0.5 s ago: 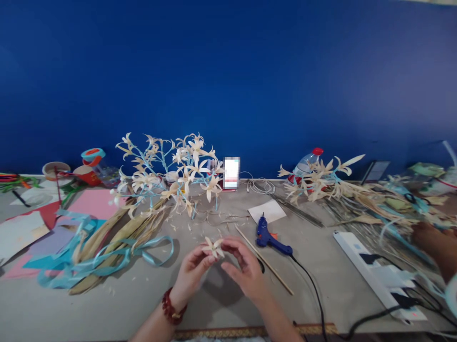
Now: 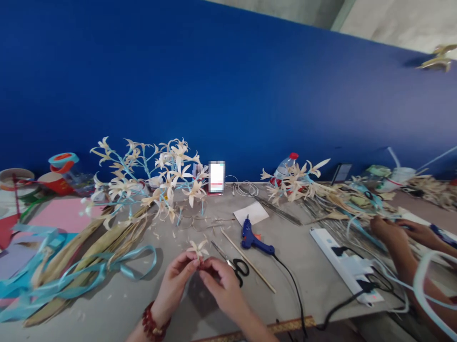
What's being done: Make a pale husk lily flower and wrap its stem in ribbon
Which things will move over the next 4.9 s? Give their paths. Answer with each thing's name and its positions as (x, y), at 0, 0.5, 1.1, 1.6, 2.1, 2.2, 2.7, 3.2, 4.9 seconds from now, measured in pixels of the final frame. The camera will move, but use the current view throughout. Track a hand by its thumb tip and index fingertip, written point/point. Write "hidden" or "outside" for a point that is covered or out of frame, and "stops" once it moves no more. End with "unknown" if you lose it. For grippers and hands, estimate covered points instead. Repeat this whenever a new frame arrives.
pale husk lily flower: (198, 251) (199, 247) (196, 244) stops
blue hot glue gun: (252, 238) (251, 237) (273, 220) (235, 273) (224, 275) (224, 275) (224, 275) hidden (221, 276)
right hand: (201, 273)/(199, 272) (258, 244)/(258, 232) (266, 222)/(263, 225) (232, 283)/(233, 267) (224, 282)/(224, 275) stops

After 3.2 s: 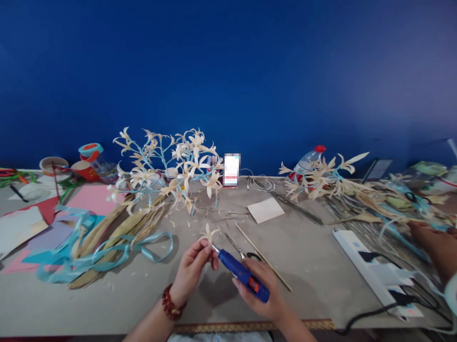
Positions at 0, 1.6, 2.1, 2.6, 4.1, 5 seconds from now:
blue hot glue gun: hidden (237, 269) (238, 269) (238, 268) (237, 267) (272, 227)

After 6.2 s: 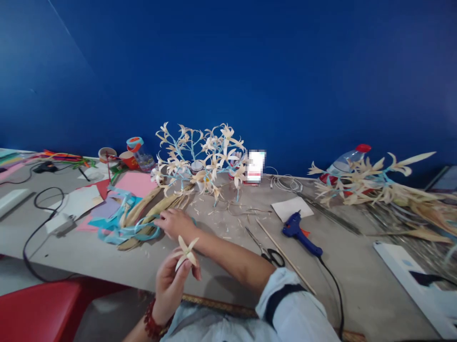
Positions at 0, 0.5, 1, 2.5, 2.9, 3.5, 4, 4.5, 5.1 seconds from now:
pale husk lily flower: (190, 238) (179, 245) (237, 237) (240, 237) (240, 237) (240, 236) (240, 236) (238, 236) (236, 237)
light blue satin ribbon: (139, 229) (178, 220) (207, 228) stops
right hand: (160, 222)/(162, 225) (209, 243)/(212, 242) (254, 255)/(252, 248) (246, 245)/(247, 247) (246, 244)/(247, 245) (248, 245)/(249, 244) (246, 244)/(247, 243) (245, 245)/(245, 244) (242, 247)/(243, 245)

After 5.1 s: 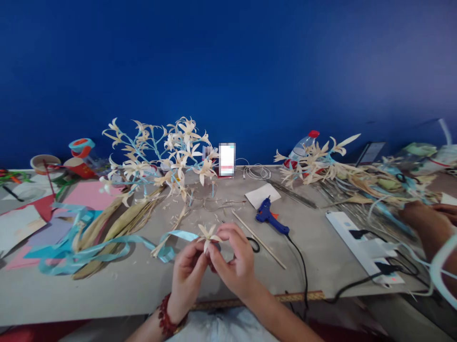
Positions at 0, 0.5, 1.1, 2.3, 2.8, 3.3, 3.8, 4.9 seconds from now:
pale husk lily flower: (208, 237) (204, 235) (210, 236) (202, 235) stops
light blue satin ribbon: (161, 242) (158, 246) (158, 248) (155, 251) stops
left hand: (209, 251)/(214, 255) (206, 250)/(208, 249) (209, 250)/(209, 246) (200, 242)/(198, 242) (198, 242)/(196, 238) (198, 242)/(198, 238) stops
right hand: (214, 246)/(214, 244) (215, 247)/(218, 242) (212, 245)/(214, 243) (209, 242)/(208, 247) stops

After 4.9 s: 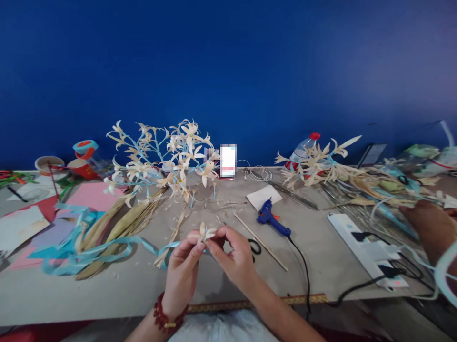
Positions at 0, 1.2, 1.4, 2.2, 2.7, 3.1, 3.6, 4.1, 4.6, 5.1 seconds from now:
pale husk lily flower: (203, 237) (198, 241) (198, 241) (198, 245) (199, 242) (201, 240) (202, 236) (202, 238) (202, 242) (201, 243)
right hand: (208, 242)/(210, 243) (210, 251)/(209, 253) (210, 252)/(208, 254) (208, 250)/(209, 251) (207, 247)/(211, 245) (207, 245)/(212, 242) (208, 243)/(208, 252) (209, 246)/(207, 257) (207, 248)/(212, 257) (207, 248)/(212, 259)

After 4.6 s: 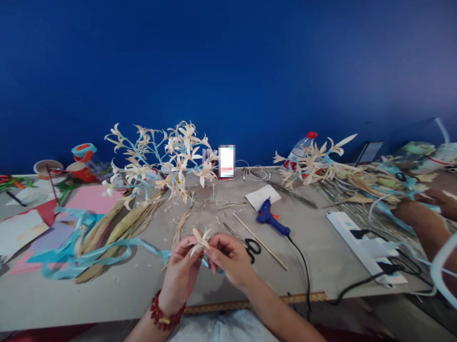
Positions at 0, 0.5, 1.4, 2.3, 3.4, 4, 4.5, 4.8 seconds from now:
pale husk lily flower: (201, 242) (200, 243) (198, 243) (200, 241) (201, 244) (201, 242) (203, 237) (209, 219)
left hand: (200, 246)/(201, 243) (202, 249)/(203, 246) (202, 248)/(201, 244) (203, 249)/(201, 246) (204, 248)/(203, 246) (204, 248)/(202, 249) (205, 244)/(203, 238) (209, 224)/(208, 223)
right hand: (206, 248)/(211, 257) (206, 249)/(212, 259) (206, 249)/(210, 261) (205, 251)/(209, 258) (209, 252)/(213, 256) (209, 252)/(212, 257) (209, 249)/(216, 249) (213, 225)/(217, 230)

